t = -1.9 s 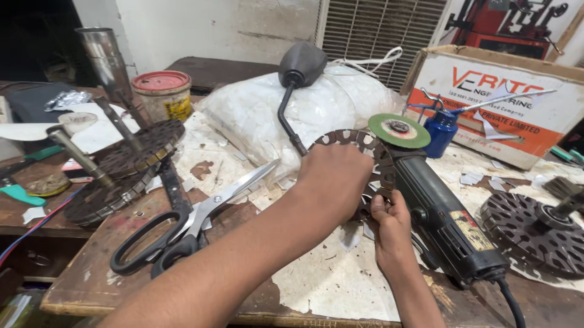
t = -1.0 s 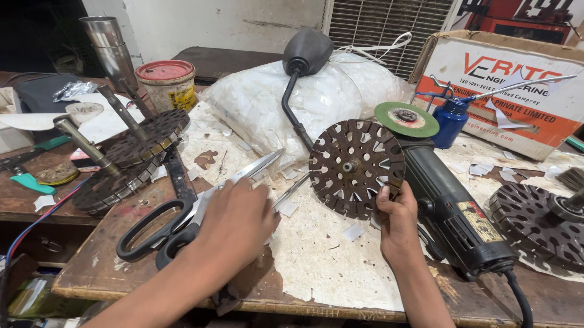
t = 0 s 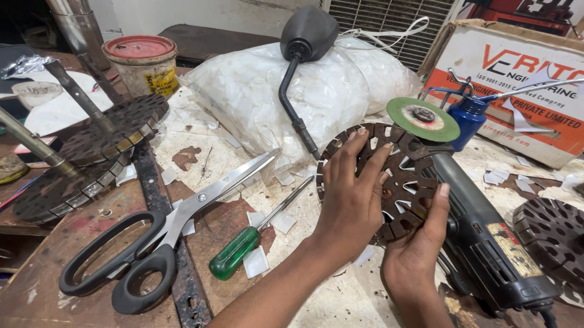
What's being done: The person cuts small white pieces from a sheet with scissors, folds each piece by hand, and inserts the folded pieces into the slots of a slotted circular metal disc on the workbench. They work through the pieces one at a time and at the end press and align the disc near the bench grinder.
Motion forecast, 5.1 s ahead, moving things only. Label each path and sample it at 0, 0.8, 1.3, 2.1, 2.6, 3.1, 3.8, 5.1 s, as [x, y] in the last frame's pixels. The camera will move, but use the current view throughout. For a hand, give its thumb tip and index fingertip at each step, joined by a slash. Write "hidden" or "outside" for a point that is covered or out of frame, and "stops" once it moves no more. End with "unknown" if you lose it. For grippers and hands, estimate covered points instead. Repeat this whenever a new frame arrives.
slotted circular metal disc: [379, 184] [392, 194] [393, 195] [396, 196] [395, 198] [393, 194] [387, 189] [384, 190]
left hand: [376, 179]/[384, 147] [392, 200]/[413, 163] [391, 203]/[422, 167] [398, 209]/[426, 172] [398, 213]/[425, 172] [403, 208]/[418, 172] [396, 206]/[413, 165] [385, 201]/[406, 159]
right hand: [445, 190]/[413, 177] [466, 201]/[440, 182] [433, 205]/[444, 182] [438, 206]/[446, 183] [434, 208]/[444, 182] [432, 203]/[440, 176] [426, 199]/[437, 172] [425, 199]/[434, 170]

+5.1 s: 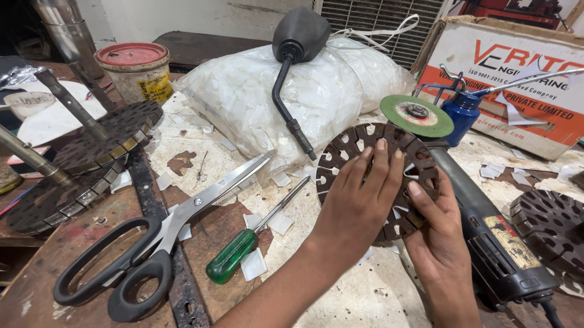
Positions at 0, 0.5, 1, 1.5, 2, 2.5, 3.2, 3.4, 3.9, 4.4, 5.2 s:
slotted circular metal disc: [377, 182] [375, 179] [382, 183] [385, 184] [384, 185] [386, 185] [386, 186] [386, 186] [387, 186] [387, 188] [389, 191]
left hand: [378, 194]/[396, 151] [374, 191]/[390, 148] [383, 198]/[400, 157] [382, 197]/[401, 161] [383, 197]/[401, 159] [385, 198]/[402, 159] [385, 200]/[404, 160] [386, 200]/[403, 159] [388, 201]/[404, 157] [392, 198]/[401, 162] [278, 157]/[270, 146]
right hand: [417, 188]/[423, 160] [455, 177]/[418, 159] [431, 179]/[417, 173] [431, 177]/[418, 163] [431, 178]/[419, 171] [436, 185]/[423, 179] [441, 181]/[426, 171] [443, 185]/[429, 177] [440, 178]/[424, 166] [440, 180]/[424, 172] [436, 181]/[421, 170]

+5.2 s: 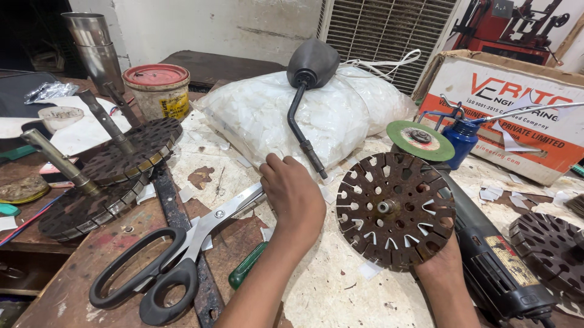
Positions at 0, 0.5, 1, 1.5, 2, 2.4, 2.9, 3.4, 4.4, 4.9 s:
small white paper piece: hidden hidden hidden hidden hidden hidden [353, 143] [387, 172] [415, 209] [428, 202]
left hand: [296, 176]/[288, 166] [295, 180]/[283, 159] [296, 187]/[277, 156] [293, 187]/[281, 169] [297, 183]/[281, 161] [301, 169]/[284, 150] [340, 140]/[336, 126] [363, 171]/[387, 154] [400, 212]/[409, 199] [404, 217]/[411, 212]
right hand: [438, 202]/[424, 192] [438, 202]/[426, 194] [439, 203]/[426, 194] [441, 202]/[427, 193] [440, 200]/[426, 193] [459, 196]/[435, 193] [421, 210]/[441, 193] [408, 211]/[430, 189] [424, 210]/[432, 211] [427, 226]/[426, 214]

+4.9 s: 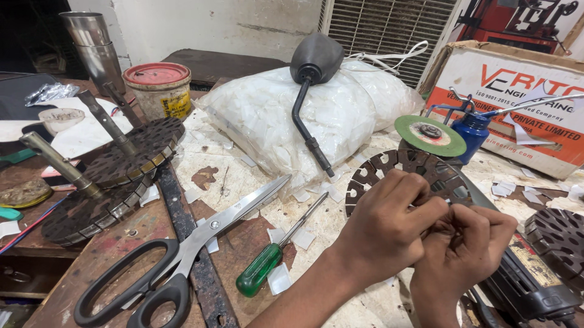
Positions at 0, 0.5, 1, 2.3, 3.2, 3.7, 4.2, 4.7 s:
small white paper piece: [447, 202] [442, 201] [445, 199] [449, 218] [453, 223] [455, 222] [451, 215] [450, 221]
left hand: [423, 219]/[432, 215] [410, 212]/[426, 200] [426, 217]/[435, 197] [430, 226]/[442, 202] [426, 240]/[443, 217] [431, 229]/[447, 209] [421, 226]/[439, 203] [423, 230]/[432, 211]
right hand: [445, 227]/[445, 215] [435, 211]/[444, 206] [439, 214]/[448, 210] [452, 219]/[464, 220] [456, 225]/[465, 225] [456, 222]/[472, 223] [458, 218]/[472, 223] [458, 224]/[470, 227]

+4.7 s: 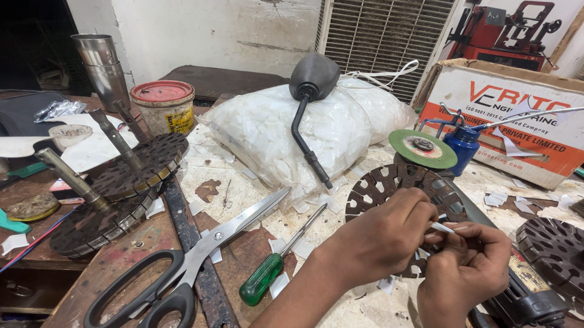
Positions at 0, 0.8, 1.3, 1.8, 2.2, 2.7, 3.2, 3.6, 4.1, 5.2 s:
small white paper piece: [442, 227] [445, 217] [427, 207] [428, 214] [436, 219] [432, 221] [433, 231] [442, 214] [444, 216] hidden
left hand: [416, 235]/[424, 217] [421, 223]/[428, 205] [408, 201]/[409, 196] [421, 199]/[415, 193] [420, 228]/[432, 206] [412, 225]/[424, 210] [416, 231]/[431, 222] [415, 230]/[432, 227] [419, 229]/[433, 231] [416, 238]/[431, 235]
right hand: [449, 231]/[460, 233] [462, 218]/[478, 223] [423, 219]/[452, 202] [426, 218]/[434, 212] [439, 223]/[442, 215] [431, 222]/[449, 221] [441, 237]/[446, 226] [442, 237]/[444, 228] [442, 236]/[446, 227] [440, 247]/[442, 229]

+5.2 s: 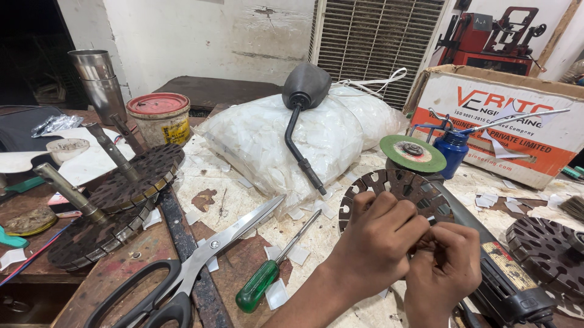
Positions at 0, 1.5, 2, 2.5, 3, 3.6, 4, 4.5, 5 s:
small white paper piece: hidden hidden hidden [333, 239] [331, 235] [320, 235] stops
large black-handled scissors: [196, 258] [196, 258] [196, 258] [203, 260] [198, 253] [194, 247] [203, 263] [211, 278] [219, 276]
left hand: [405, 239]/[417, 236] [440, 254]/[450, 253] [326, 289]/[355, 271] [177, 325]/[148, 299] [153, 327]/[134, 315] [152, 307]/[143, 291] outside/[146, 291] outside/[161, 281] outside/[162, 301]
right hand: [429, 247]/[430, 231] [433, 251]/[450, 235] [355, 279]/[347, 262] [334, 255]/[335, 239] [325, 242]/[326, 236] [318, 244]/[317, 236] [313, 243]/[308, 240] [307, 252]/[300, 244] [310, 252]/[305, 244]

